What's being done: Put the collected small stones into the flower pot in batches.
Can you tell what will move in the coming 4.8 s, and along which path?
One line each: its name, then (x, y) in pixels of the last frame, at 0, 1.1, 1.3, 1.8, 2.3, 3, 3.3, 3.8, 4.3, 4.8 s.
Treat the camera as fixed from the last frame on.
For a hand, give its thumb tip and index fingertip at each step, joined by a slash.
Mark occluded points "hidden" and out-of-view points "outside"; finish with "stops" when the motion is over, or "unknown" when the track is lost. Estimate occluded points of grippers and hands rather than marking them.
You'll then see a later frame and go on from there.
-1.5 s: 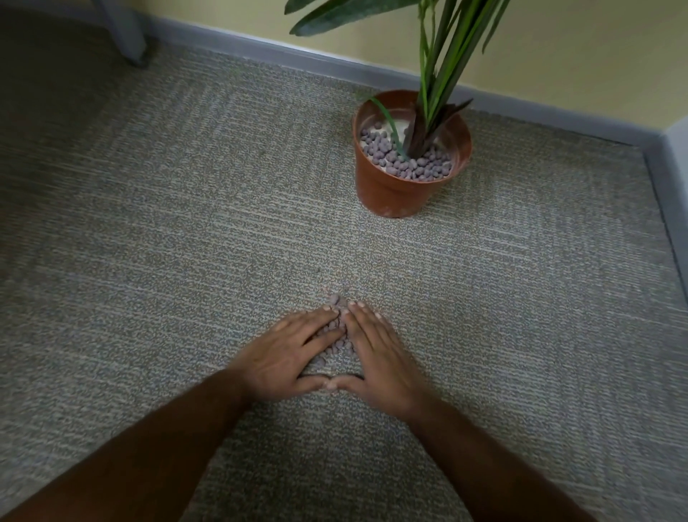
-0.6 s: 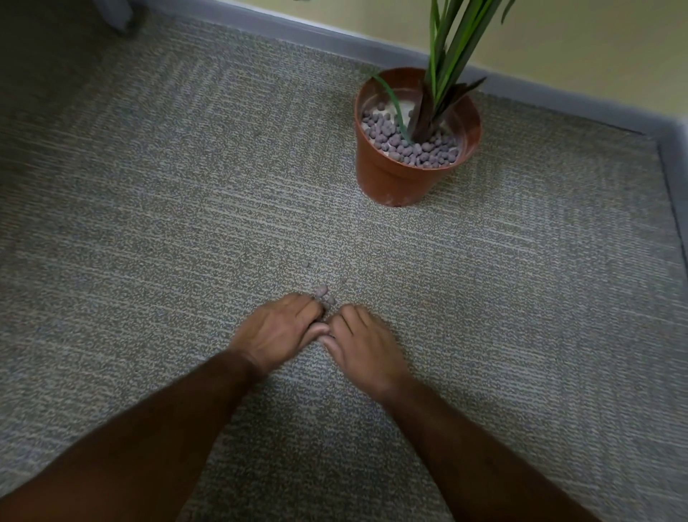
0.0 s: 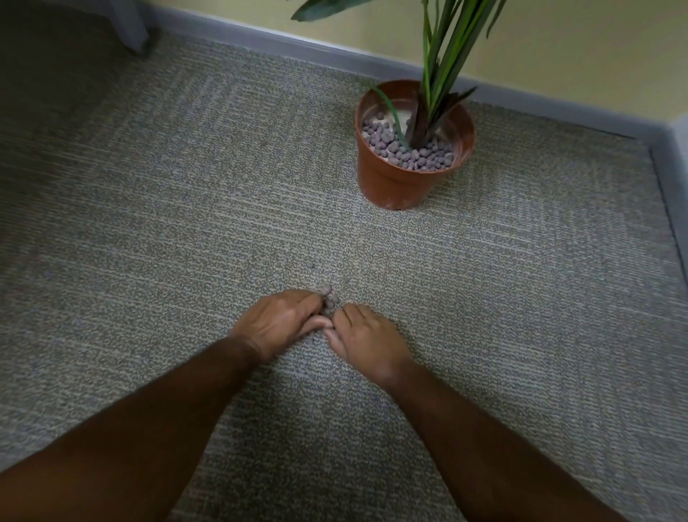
small grey-brown stones: (328, 306) (368, 283) (374, 266) (409, 145) (393, 136) (320, 322) (320, 322) (327, 323) (315, 322) (334, 326)
left hand: (331, 320)/(313, 312) (346, 241)/(347, 260) (350, 231)/(358, 240) (364, 123)/(385, 114) (372, 97)/(393, 101) (370, 228)/(378, 230) (337, 294)/(330, 253) (316, 332)/(316, 292) (309, 322)/(301, 288) (336, 331)/(337, 295)
right hand: (329, 324)/(344, 325) (389, 266)/(390, 278) (396, 253)/(394, 256) (442, 135)/(415, 125) (448, 81)/(392, 104) (402, 196)/(392, 197) (345, 315)/(363, 286) (311, 350)/(339, 293) (317, 329)/(319, 298) (345, 321)/(343, 309)

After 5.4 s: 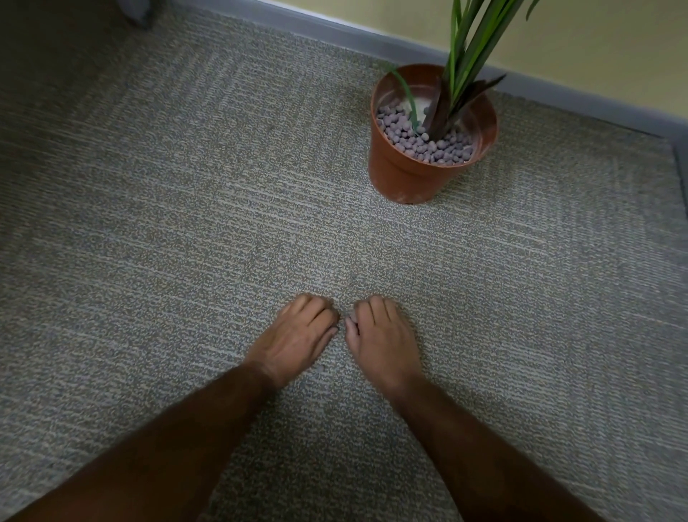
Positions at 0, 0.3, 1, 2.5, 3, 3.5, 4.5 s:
small grey-brown stones: (343, 321) (339, 320) hidden hidden (298, 328) hidden hidden
left hand: (335, 328)/(333, 319) (336, 326)/(329, 323) (343, 270)/(343, 296) unknown
right hand: (350, 318)/(360, 314) (348, 311)/(361, 318) (368, 279)/(367, 304) unknown

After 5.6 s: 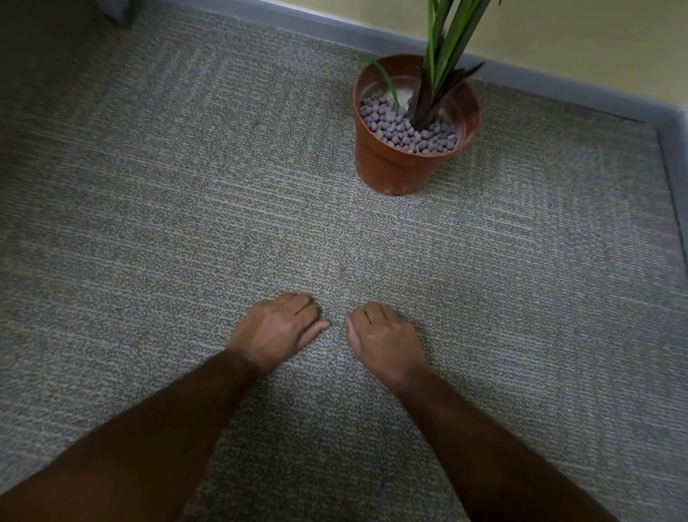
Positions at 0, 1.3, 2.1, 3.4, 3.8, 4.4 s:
small grey-brown stones: hidden (380, 312) (430, 132) hidden (272, 332) (313, 305)
left hand: (324, 318)/(308, 318) (311, 244)/(328, 271) (402, 67)/(441, 92) (271, 323)/(282, 315) (263, 335)/(278, 333) (300, 297)/(312, 292)
right hand: (354, 313)/(362, 322) (375, 283)/(379, 298) (454, 100)/(428, 96) (309, 330)/(303, 318) (291, 356)/(281, 343) (327, 314)/(319, 306)

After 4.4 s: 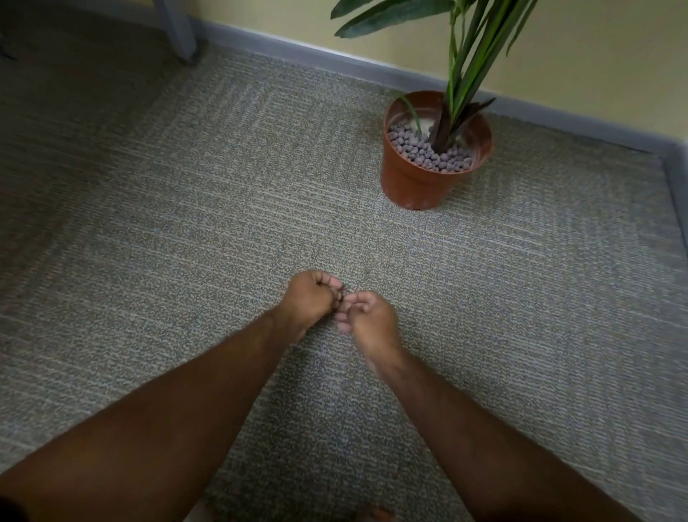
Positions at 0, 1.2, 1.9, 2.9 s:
small grey-brown stones: (341, 300) (438, 146) (426, 142) (426, 142)
left hand: (329, 293)/(339, 290) (430, 117)/(457, 120) (423, 149)/(420, 154) (408, 147)/(398, 144)
right hand: (352, 309)/(345, 302) (456, 129)/(437, 125) (446, 163)/(438, 159) (429, 146)/(441, 132)

